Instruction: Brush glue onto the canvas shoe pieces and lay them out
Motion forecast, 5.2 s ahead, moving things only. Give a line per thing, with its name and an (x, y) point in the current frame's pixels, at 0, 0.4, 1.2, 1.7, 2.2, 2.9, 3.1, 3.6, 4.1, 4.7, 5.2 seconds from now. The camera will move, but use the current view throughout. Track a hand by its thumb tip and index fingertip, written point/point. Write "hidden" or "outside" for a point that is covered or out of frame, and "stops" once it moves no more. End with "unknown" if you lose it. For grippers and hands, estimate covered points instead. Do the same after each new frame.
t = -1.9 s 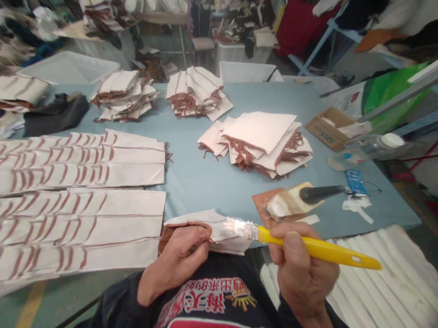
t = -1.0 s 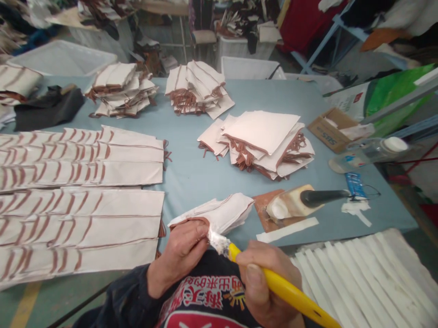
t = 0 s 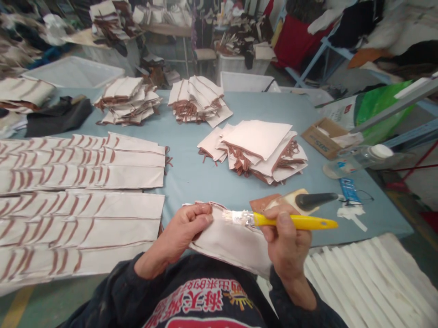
yellow-handled glue brush: (279, 220) (283, 234) (251, 220) (266, 204) (278, 251) (263, 242) (271, 230) (266, 230) (272, 226) (269, 224) (272, 242)
white canvas shoe piece with brown lining: (227, 237) (225, 239) (216, 248) (229, 234) (219, 247) (217, 231) (219, 231) (218, 227) (232, 233) (228, 233) (224, 224)
left hand: (219, 217)/(204, 225) (216, 220)/(201, 232) (214, 233)/(202, 245) (209, 250)/(205, 257) (207, 248)/(209, 263) (206, 238)/(211, 253) (207, 237)/(212, 252) (210, 233)/(212, 249) (224, 226)/(221, 232) (220, 221)/(221, 224) (214, 217)/(216, 222)
right hand: (278, 210)/(265, 220) (278, 231)/(262, 229) (243, 217)/(235, 210) (263, 198)/(254, 196) (273, 240)/(257, 250) (264, 223)/(249, 238) (267, 218)/(252, 233) (266, 214)/(252, 228) (265, 217)/(252, 224) (251, 217)/(243, 220) (258, 229)/(248, 231)

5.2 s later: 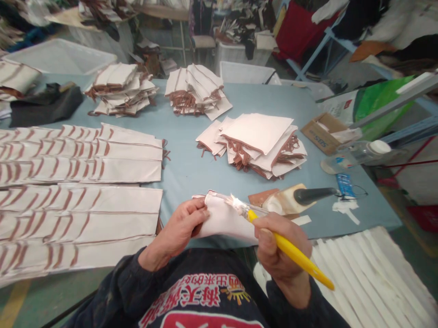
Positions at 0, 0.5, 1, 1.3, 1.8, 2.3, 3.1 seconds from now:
yellow-handled glue brush: (275, 237) (256, 256) (290, 272) (277, 236) (260, 227) (287, 225) (284, 224)
white canvas shoe piece with brown lining: (224, 219) (228, 209) (210, 203) (208, 203) (207, 202) (212, 201) (212, 202)
left hand: (214, 212)/(216, 217) (209, 220)/(219, 228) (206, 228)/(212, 240) (204, 228)/(214, 236) (204, 227)/(212, 236) (208, 226)/(216, 235) (207, 215)/(215, 222)
right hand: (260, 224)/(250, 226) (240, 246)/(230, 245) (286, 261)/(265, 268) (271, 219)/(257, 229) (248, 214)/(239, 224) (265, 214)/(256, 219) (280, 215)/(265, 226)

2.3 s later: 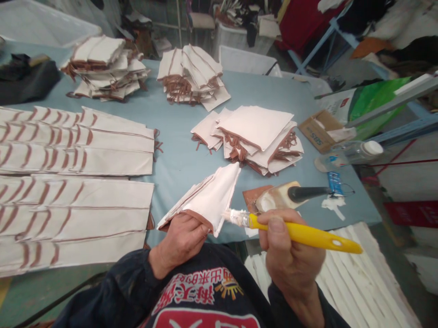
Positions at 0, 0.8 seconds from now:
left hand: (201, 225)/(210, 235) (201, 214)/(209, 221)
right hand: (264, 217)/(254, 222) (280, 219)/(263, 230)

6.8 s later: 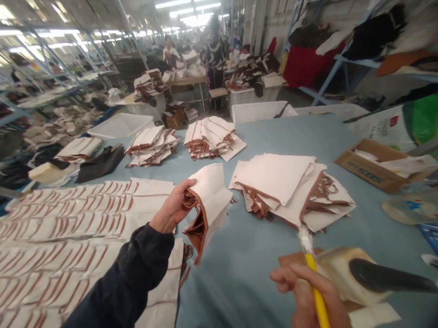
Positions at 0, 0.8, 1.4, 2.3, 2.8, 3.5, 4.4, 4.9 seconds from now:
yellow-handled glue brush: (313, 273) outside outside outside outside outside outside outside
white canvas shoe piece with brown lining: (207, 202) outside outside outside (230, 313) outside outside (235, 327)
left hand: (199, 183)/(199, 185) outside/(221, 320) outside outside (225, 321)/(234, 321) outside outside (222, 326)/(223, 319)
right hand: (286, 280)/(285, 271) outside outside outside outside outside outside outside

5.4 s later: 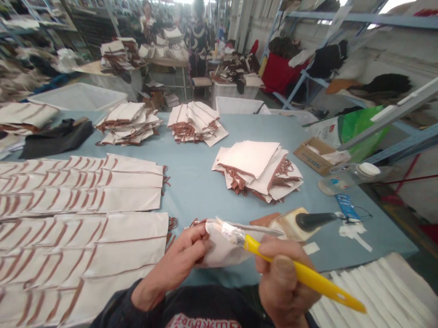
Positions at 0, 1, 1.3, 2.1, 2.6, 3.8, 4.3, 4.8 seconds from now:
yellow-handled glue brush: (284, 263) (271, 288) (266, 284) (259, 295) (288, 283) (242, 221) (250, 220) (241, 233)
white canvas shoe piece with brown lining: (226, 244) (218, 234) (214, 232) (215, 231) (218, 229) (212, 256) (212, 253) (205, 257)
left hand: (216, 241)/(214, 250) (204, 262)/(210, 277) (205, 261)/(212, 274) (207, 262)/(216, 274) (210, 263)/(219, 275) (206, 297)/(211, 306) (208, 288)/(210, 293) (205, 261)/(212, 271)
right hand: (275, 255)/(254, 256) (262, 270)/(249, 281) (257, 271)/(245, 282) (253, 272)/(242, 286) (273, 268)/(260, 279) (238, 218)/(232, 210) (244, 222)/(238, 214) (237, 234)/(231, 224)

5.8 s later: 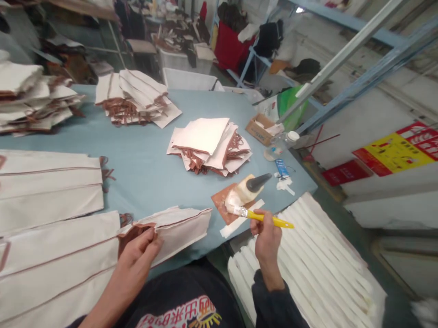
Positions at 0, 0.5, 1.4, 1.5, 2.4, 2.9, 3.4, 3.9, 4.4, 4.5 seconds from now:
yellow-handled glue brush: (261, 218) (256, 213) (249, 209) (252, 210) (254, 219) (227, 238) (216, 242) (205, 240) (230, 230) (226, 235)
white canvas shoe piece with brown lining: (171, 231) (174, 224) (172, 222) (172, 223) (175, 232) (172, 250) (174, 267) (170, 264) (159, 230) (156, 225)
left hand: (166, 235)/(168, 239) (171, 227)/(171, 231) (169, 220)/(171, 226) (169, 221)/(171, 226) (168, 236)/(169, 240) (157, 258)/(141, 275) (151, 269)/(132, 281) (152, 262)/(138, 272) (158, 260)/(153, 280) (158, 260)/(162, 274)

